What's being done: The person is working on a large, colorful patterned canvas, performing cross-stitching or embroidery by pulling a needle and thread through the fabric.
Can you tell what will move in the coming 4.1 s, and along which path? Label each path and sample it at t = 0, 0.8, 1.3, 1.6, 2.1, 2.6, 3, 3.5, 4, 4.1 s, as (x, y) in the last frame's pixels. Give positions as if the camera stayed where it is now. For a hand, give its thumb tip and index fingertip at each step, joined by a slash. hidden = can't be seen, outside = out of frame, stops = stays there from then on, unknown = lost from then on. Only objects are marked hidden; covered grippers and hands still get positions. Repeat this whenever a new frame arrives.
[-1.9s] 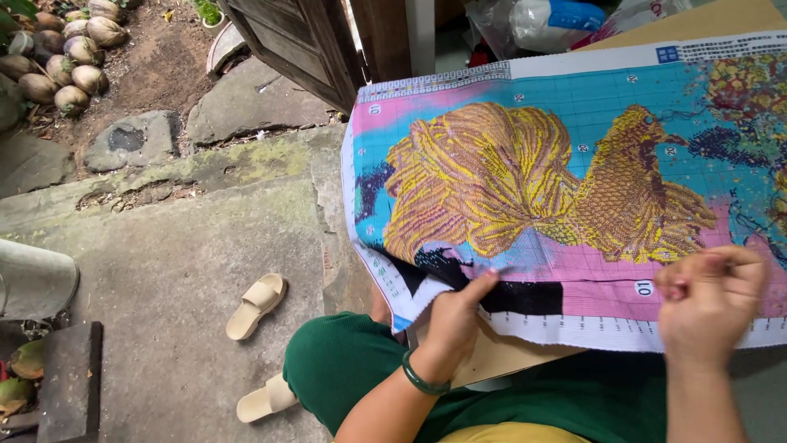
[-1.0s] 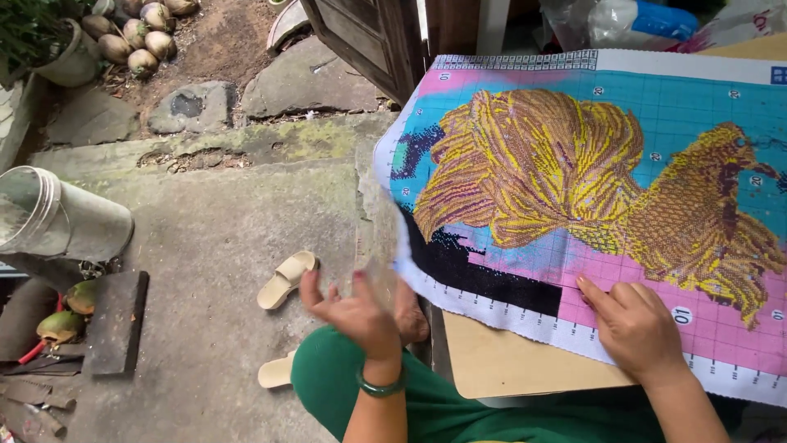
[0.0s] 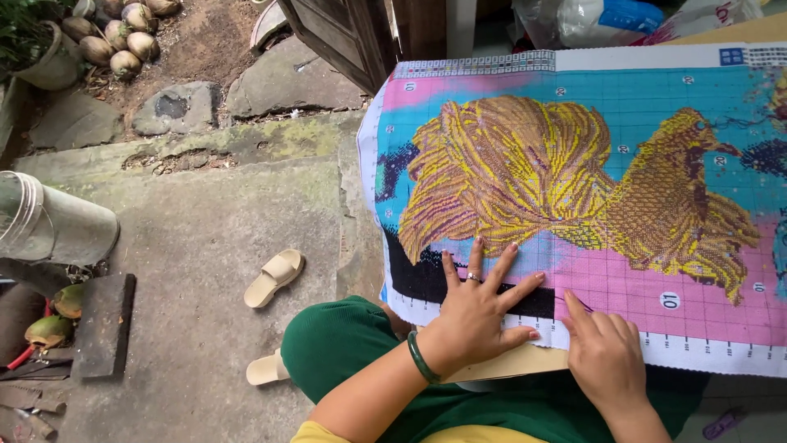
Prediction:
colorful cross-stitch canvas: (654, 201) (598, 181) (594, 177) (590, 173) (584, 176) (586, 173) (591, 173) (589, 176) (592, 178) (596, 177)
needle with black thread: (574, 302) (556, 285) (561, 290) (561, 290) (561, 290) (570, 314) (583, 356) (609, 346) (588, 345) (544, 365)
left hand: (537, 335)/(543, 274) (406, 328)/(388, 288) (474, 387)/(485, 379) (474, 383)/(484, 375) (465, 323)/(498, 320) (495, 287)/(495, 285) (515, 265)/(525, 262) (513, 283)/(519, 274) (514, 286)/(514, 274) (521, 286)/(528, 282)
right hand: (566, 322)/(568, 295) (558, 298)/(558, 265) (529, 354)/(520, 325) (527, 336)/(512, 323) (519, 337)/(514, 320) (527, 353)/(521, 335) (599, 369)/(621, 353) (631, 339)/(626, 329) (601, 353)/(594, 344) (566, 367)/(557, 358)

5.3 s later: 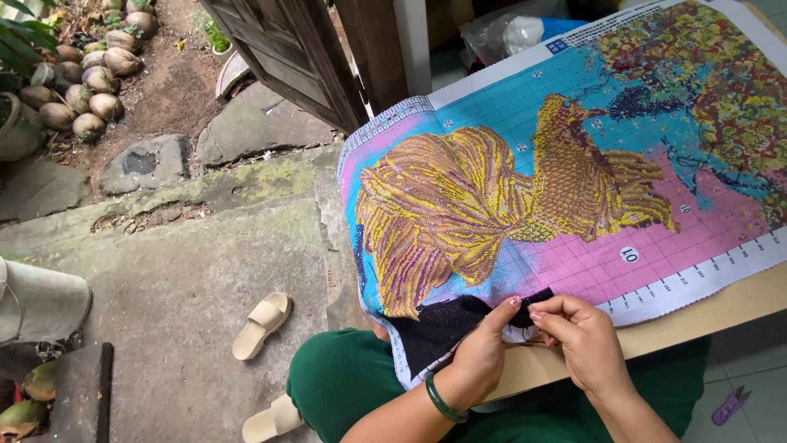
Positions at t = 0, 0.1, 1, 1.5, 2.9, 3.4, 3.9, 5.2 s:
needle with black thread: (529, 315) (529, 314) (525, 310) (524, 307) (629, 296) (684, 295) (727, 307) (536, 314)
left hand: (516, 301)/(517, 309) (516, 300)/(518, 307) (512, 293)/(510, 299) (513, 293)/(512, 300) (514, 293)/(519, 288) (517, 297)/(519, 295) (516, 295)/(522, 291) (523, 301)/(528, 304)
right hand: (534, 315)/(530, 312) (533, 314)/(529, 313) (532, 310)/(530, 317) (531, 308)/(528, 313) (696, 274)/(693, 284) (764, 267)/(752, 272) (765, 308)/(767, 312) (549, 317)/(542, 311)

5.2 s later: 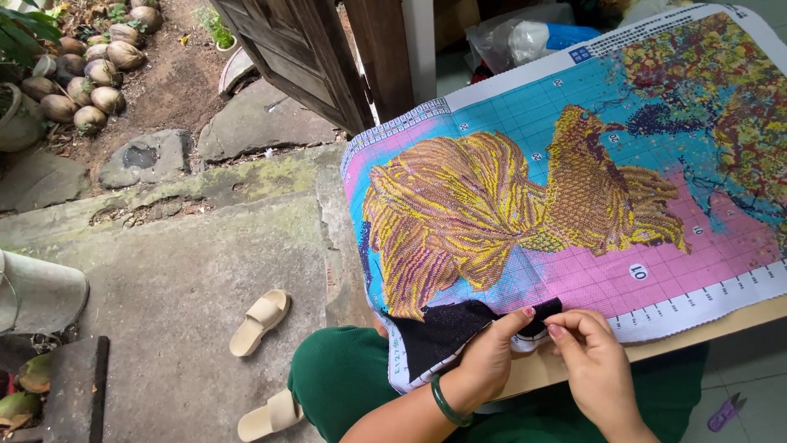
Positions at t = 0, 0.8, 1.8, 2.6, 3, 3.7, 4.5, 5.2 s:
needle with black thread: (544, 324) (539, 316) (531, 317) (528, 295) (532, 286) (715, 320) (709, 319) (542, 327)
left hand: (530, 310)/(536, 314) (532, 310)/(535, 322) (521, 305)/(521, 311) (513, 295)/(522, 275) (515, 294)/(525, 273) (512, 296)/(518, 279) (517, 298)/(521, 285) (524, 303)/(535, 310)
right hand: (556, 327)/(549, 321) (546, 323)/(540, 318) (539, 323)/(535, 326) (534, 299)/(535, 280) (566, 288)/(559, 293) (768, 288)/(756, 332) (755, 300)/(740, 294) (549, 334)/(544, 323)

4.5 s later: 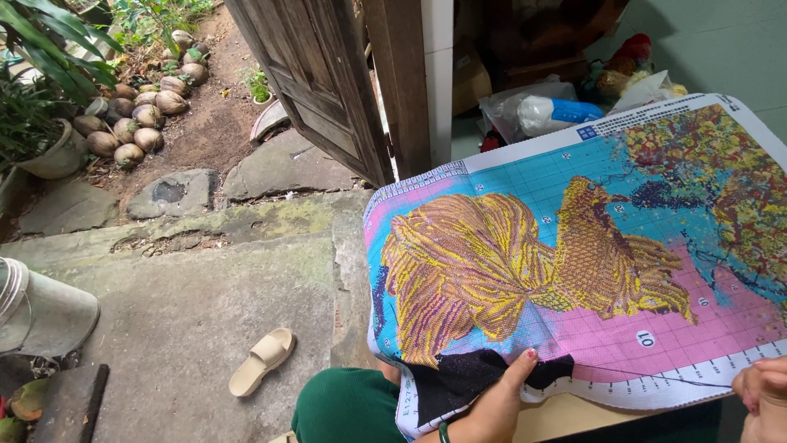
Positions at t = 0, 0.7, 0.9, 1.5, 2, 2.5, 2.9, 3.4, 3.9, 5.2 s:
needle with black thread: (726, 386) (557, 382) (555, 375) (555, 373) (552, 371) (551, 370) (551, 369) (547, 367) (547, 366) (737, 393)
left hand: (531, 350)/(535, 338) (539, 355)/(549, 364) (540, 354)/(546, 367) (541, 355)/(544, 367) (540, 352)/(546, 361) (538, 352)/(542, 367) (541, 353)/(546, 367) (537, 352)/(538, 359) (537, 353)/(538, 359) (532, 352)/(537, 351)
right hand: (770, 368)/(755, 361) (564, 390)/(558, 378) (562, 384)/(557, 373) (563, 378)/(556, 370) (559, 377)/(553, 368) (559, 376)/(552, 367) (558, 374)/(552, 368) (554, 371)/(550, 373) (553, 369)/(549, 373) outside

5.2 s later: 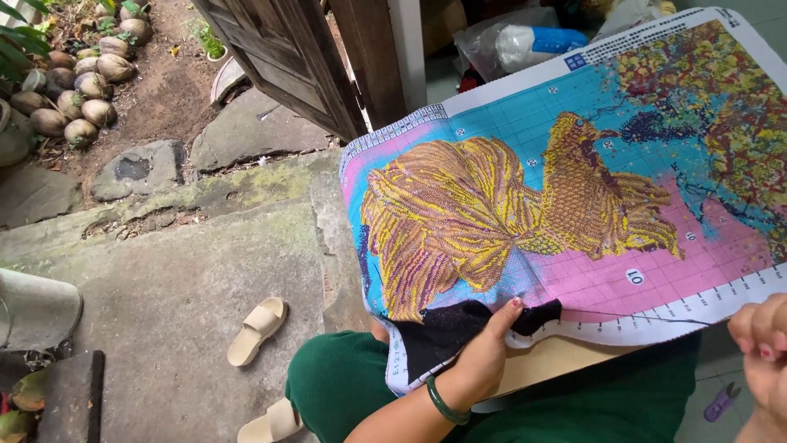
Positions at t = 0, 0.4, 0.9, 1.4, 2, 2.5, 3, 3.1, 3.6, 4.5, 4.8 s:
needle with black thread: (716, 324) (570, 310) (536, 314) (536, 313) (531, 312) (528, 302) (704, 305) (685, 307) (539, 319) (534, 315) (534, 315)
right hand: outside/(770, 344) (582, 319)/(573, 313) (545, 321)/(540, 311) (544, 319)/(538, 311) (538, 316)/(536, 320) (533, 307)/(544, 281) (775, 266)/(755, 292) (733, 279)/(731, 287) (544, 328)/(542, 315) (539, 321)/(537, 320) (541, 317)/(539, 323)

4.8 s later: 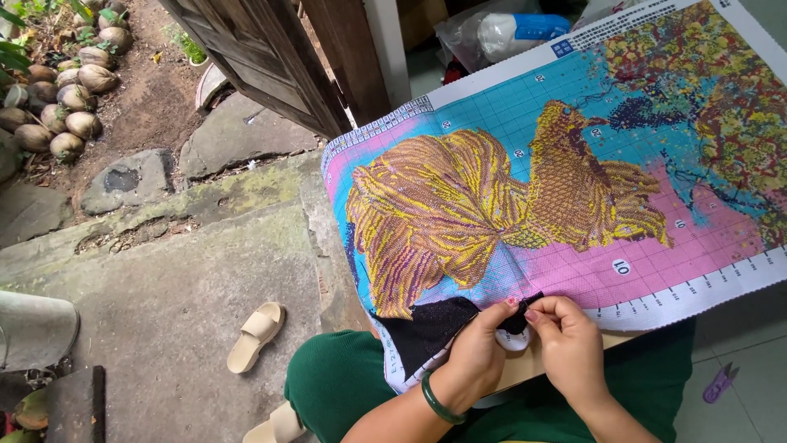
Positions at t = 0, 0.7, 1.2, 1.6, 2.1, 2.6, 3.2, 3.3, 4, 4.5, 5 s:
needle with black thread: (524, 310) (520, 294) (665, 297) (529, 317) (528, 311) (527, 309) (525, 309) (525, 308) (585, 290) (562, 301) (529, 311)
left hand: (513, 304)/(511, 304) (513, 301)/(529, 294) (508, 300)/(512, 294) (512, 301)/(515, 302) (512, 300)/(515, 304) (515, 301)/(517, 308) (514, 301)/(512, 305) (514, 302)/(512, 304) (509, 299)/(520, 294) (511, 298)/(518, 298) (512, 297)/(516, 301)
right hand: (531, 312)/(530, 319) (536, 294)/(533, 292) (715, 270)/(711, 275) (537, 323)/(531, 315) (536, 316)/(531, 308) (535, 314)/(530, 309) (530, 311)/(527, 314) (530, 310)/(526, 313) (655, 275)/(655, 280) (577, 312)/(570, 305) (536, 317)/(532, 307)

